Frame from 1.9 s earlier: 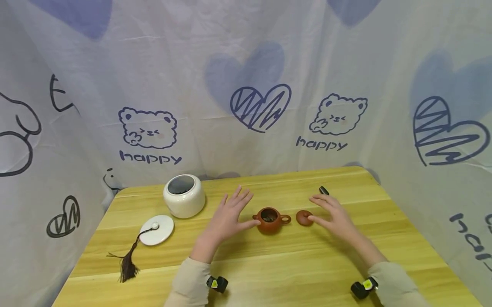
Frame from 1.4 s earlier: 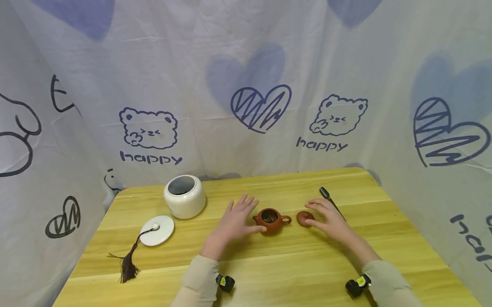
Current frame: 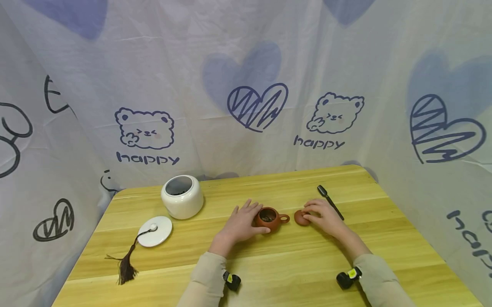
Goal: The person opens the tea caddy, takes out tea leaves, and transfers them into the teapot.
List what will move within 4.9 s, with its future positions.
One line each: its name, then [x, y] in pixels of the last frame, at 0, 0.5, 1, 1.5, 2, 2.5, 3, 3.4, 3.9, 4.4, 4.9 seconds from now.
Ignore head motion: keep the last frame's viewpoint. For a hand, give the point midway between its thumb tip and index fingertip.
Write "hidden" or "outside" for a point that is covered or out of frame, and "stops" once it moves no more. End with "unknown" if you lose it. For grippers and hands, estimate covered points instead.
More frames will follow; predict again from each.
brown clay teapot lid: [302, 217] [296, 213] [286, 210] [277, 210] [269, 213] stops
right hand: [298, 211] [294, 208] [285, 205] [274, 205] [267, 207] [264, 208] [265, 208] [265, 208] [266, 205] [259, 197] [242, 190]

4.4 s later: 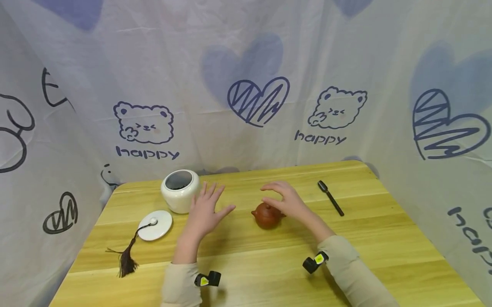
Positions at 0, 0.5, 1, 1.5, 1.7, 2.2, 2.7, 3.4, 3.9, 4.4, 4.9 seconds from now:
white tea caddy lid with tassel: [155, 225] [155, 225] [155, 225] [155, 225] [155, 225] [155, 225] [155, 225] [155, 224] [151, 218] [150, 209] [156, 191]
left hand: [229, 193] [194, 185] [165, 189] [162, 198] [163, 203] [164, 214] [164, 218] [162, 218] [158, 214] [157, 205] [161, 189]
right hand: [259, 193] [242, 185] [219, 180] [204, 177] [201, 178] unknown

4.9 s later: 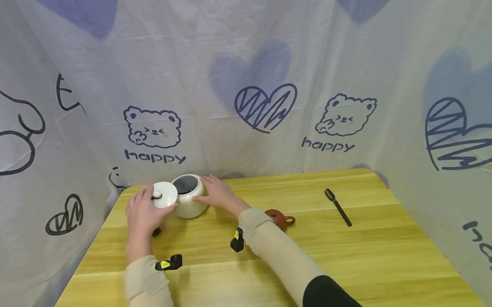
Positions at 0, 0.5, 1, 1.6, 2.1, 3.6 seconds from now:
white tea caddy lid with tassel: [162, 195] [173, 183] [182, 178] [186, 179] stops
left hand: [167, 193] [177, 181] [185, 177] [190, 177] stops

